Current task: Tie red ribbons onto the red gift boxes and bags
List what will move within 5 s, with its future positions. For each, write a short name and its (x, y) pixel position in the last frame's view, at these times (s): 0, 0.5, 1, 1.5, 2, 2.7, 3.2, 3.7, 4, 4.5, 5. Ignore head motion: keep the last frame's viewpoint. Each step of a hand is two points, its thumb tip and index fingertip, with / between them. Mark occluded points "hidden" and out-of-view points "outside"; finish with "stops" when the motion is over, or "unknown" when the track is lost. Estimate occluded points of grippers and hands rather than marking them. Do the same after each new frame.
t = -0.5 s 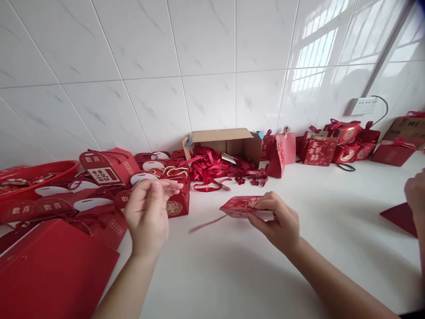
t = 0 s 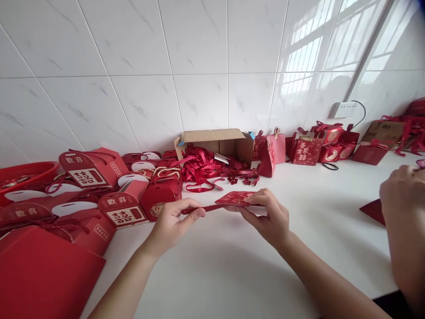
red floral gift bag: (237, 199) (228, 216) (235, 209) (234, 211) (229, 212) (221, 209) (224, 211) (221, 214) (217, 222) (225, 211) (300, 174)
red ribbon strap: (210, 208) (201, 218) (213, 228) (214, 230) (215, 240) (220, 236) (222, 239) (223, 239) (217, 224) (224, 182) hidden
left hand: (205, 210)/(205, 216) (199, 206)/(198, 202) (220, 221)/(225, 219) (218, 223)/(224, 226) (222, 233)/(224, 232) (220, 226)/(228, 228) (221, 232)/(231, 228) (218, 234)/(228, 226) (216, 227)/(210, 219) (219, 220)/(213, 208) (221, 234)/(216, 216)
right hand: (240, 205)/(246, 207) (226, 238)/(232, 240) (230, 232)/(237, 231) (231, 231)/(237, 231) (233, 231)/(241, 231) (236, 221)/(227, 220) (237, 223)/(232, 228) (239, 226)/(231, 230) (230, 225)/(230, 203) (235, 221)/(232, 205) (273, 187)/(285, 180)

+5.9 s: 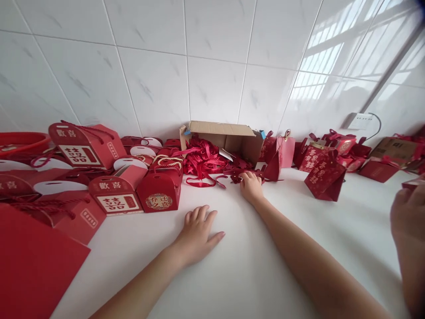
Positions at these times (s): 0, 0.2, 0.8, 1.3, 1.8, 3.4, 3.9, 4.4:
plain red gift bag: (33, 264) (33, 264) (33, 264) (33, 264) (33, 264) (33, 264) (62, 263) (81, 262)
red flower-tipped ribbon strap: hidden (241, 177) (244, 176) (218, 205) (215, 205) (217, 231) (202, 224) (201, 230)
left hand: (222, 231)/(217, 214) (222, 230)/(218, 214) (221, 231)/(217, 214) (216, 204)/(221, 210) (211, 200)/(206, 205) (220, 221)/(228, 225) unknown
right hand: (244, 181)/(239, 177) (241, 179)/(243, 182) (248, 173)/(247, 172) (229, 206)/(227, 206) (234, 208)/(229, 208) (233, 224)/(229, 225) (222, 223)/(220, 222) (221, 226)/(221, 227)

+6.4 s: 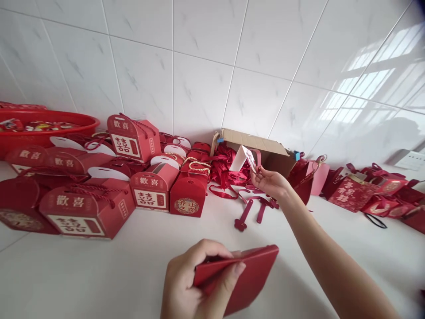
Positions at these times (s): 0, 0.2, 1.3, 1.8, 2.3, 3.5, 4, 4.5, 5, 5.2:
plain red gift bag: hidden (241, 308) outside outside outside outside (249, 309) (249, 305) (251, 305) outside
white printed folded card: (244, 159) (258, 173) (244, 256) (243, 258) (239, 265) (242, 276) (246, 277) (249, 276) (252, 276) (260, 284)
red flower-tipped ribbon strap: (257, 158) (277, 159) (235, 310) outside outside outside outside outside outside outside
right hand: (260, 170)/(259, 165) (281, 182)/(281, 181) (261, 301)/(249, 298) (264, 317)/(252, 311) (272, 279)/(267, 283) (277, 282)/(271, 286) (277, 300)/(272, 305) (276, 305)/(267, 306) (277, 303)/(268, 302) (281, 292)/(272, 294)

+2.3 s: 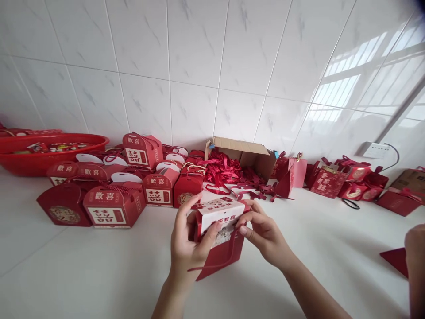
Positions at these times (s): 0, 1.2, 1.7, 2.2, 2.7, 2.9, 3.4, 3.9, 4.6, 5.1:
plain red gift bag: (220, 245) (225, 247) (228, 244) (229, 243) (230, 242) (232, 247) (238, 247) (241, 250) (242, 247) (238, 262)
white printed folded card: (220, 219) (224, 229) (226, 228) (228, 227) (230, 227) (234, 230) (239, 230) (243, 240) (241, 254) (240, 276)
red flower-tipped ribbon strap: (222, 259) (220, 250) (221, 279) (217, 284) (218, 283) (217, 266) (217, 254) (218, 234) (213, 275) (226, 285)
left hand: (218, 219)/(199, 197) (220, 219)/(210, 215) (225, 222)/(215, 215) (226, 224)/(212, 203) (227, 224)/(214, 212) (229, 226)/(220, 216) (236, 229)/(228, 221) (240, 234)/(236, 227) (213, 269)/(218, 273) unknown
right hand: (240, 225)/(238, 229) (244, 228)/(241, 232) (241, 234)/(239, 238) (240, 236)/(236, 239) (241, 235)/(236, 236) (244, 230)/(239, 231) (245, 227)/(241, 228) (247, 228)/(252, 218) (260, 271)/(260, 265) (268, 303)/(265, 297)

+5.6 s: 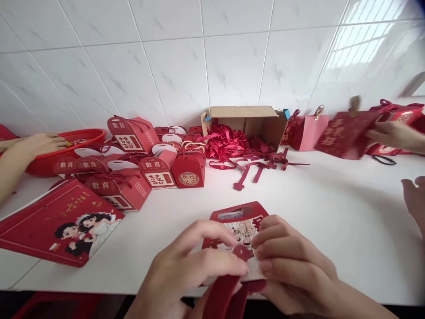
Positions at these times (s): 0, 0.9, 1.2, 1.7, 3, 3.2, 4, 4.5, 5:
plain red gift bag: (237, 232) (238, 234) (257, 233) (248, 232) (234, 242) (260, 246) (339, 143) stops
white printed folded card: (243, 241) (241, 241) (250, 234) (244, 233) (237, 217) (272, 228) (357, 136) stops
red flower-tipped ribbon strap: (227, 288) (232, 283) (229, 269) (229, 261) (232, 193) (273, 203) hidden hidden hidden
red flower-tipped ribbon strap: (242, 177) (242, 177) (242, 177) (242, 177) (242, 177) (242, 177) (242, 177) (240, 179) (228, 199)
left hand: (241, 274)/(252, 276) (246, 276)/(251, 271) (237, 255)/(246, 255) (235, 252)/(239, 241) (222, 216)/(203, 188) (197, 218)/(182, 185) (183, 216)/(176, 195) (185, 207)/(181, 196) (187, 212)/(187, 200)
right hand: (261, 277)/(261, 273) (259, 266)/(260, 256) (253, 255)/(256, 229) (256, 256)/(253, 247) (251, 245)/(241, 208) (282, 246)/(274, 214) (300, 207)/(308, 197) (251, 179)/(237, 173) (234, 198)/(226, 192)

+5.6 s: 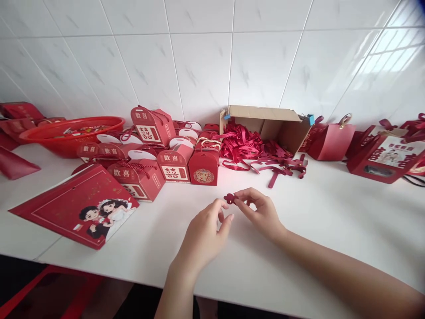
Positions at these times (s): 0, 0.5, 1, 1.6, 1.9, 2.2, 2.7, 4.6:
red flower-tipped ribbon strap: (232, 198) (239, 229) (234, 246) (235, 239) (230, 236) (236, 228) (239, 228) (229, 234)
left hand: (231, 215)/(231, 213) (231, 209)/(232, 219) (232, 221)/(233, 233) (227, 219)/(226, 230) (226, 217)/(228, 227) (229, 211)/(230, 222) (233, 216)/(233, 223) unknown
right hand: (238, 200)/(235, 198) (239, 206)/(234, 208) (235, 224)/(232, 221) (233, 222)/(233, 221) (232, 218)/(233, 217) (236, 215)/(233, 211) (239, 217)/(235, 213) (234, 217)/(233, 212)

